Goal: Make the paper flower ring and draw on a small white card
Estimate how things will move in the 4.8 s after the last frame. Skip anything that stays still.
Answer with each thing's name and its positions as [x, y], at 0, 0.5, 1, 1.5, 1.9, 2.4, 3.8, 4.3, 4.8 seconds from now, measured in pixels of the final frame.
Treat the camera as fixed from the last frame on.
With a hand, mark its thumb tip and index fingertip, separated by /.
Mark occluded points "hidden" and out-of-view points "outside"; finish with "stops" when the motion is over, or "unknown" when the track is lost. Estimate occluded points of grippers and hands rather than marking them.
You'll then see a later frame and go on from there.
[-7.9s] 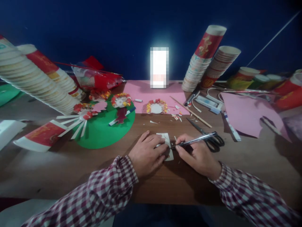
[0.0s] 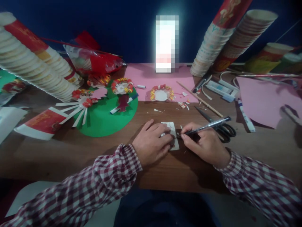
black and silver marker pen: [203, 129] [204, 127] [205, 126] [210, 122] [196, 121] stops
right hand: [184, 135]/[183, 136] [184, 135]/[183, 136] [185, 134]/[184, 135] [188, 128]/[187, 128] [180, 128]/[179, 129] stops

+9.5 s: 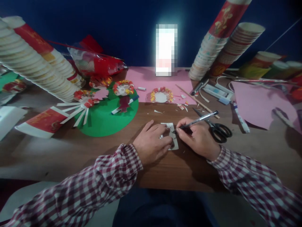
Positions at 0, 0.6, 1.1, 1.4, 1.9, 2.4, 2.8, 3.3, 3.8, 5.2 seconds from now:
black and silver marker pen: [195, 122] [195, 122] [195, 122] [193, 123] [193, 122] [200, 120] [207, 130] [201, 133] stops
right hand: [179, 129]/[178, 131] [179, 130]/[178, 131] [179, 131]/[178, 132] [179, 133]/[178, 133] [179, 134]/[179, 135] [185, 127]/[186, 129] [187, 136]/[186, 137] [181, 138]/[181, 138] stops

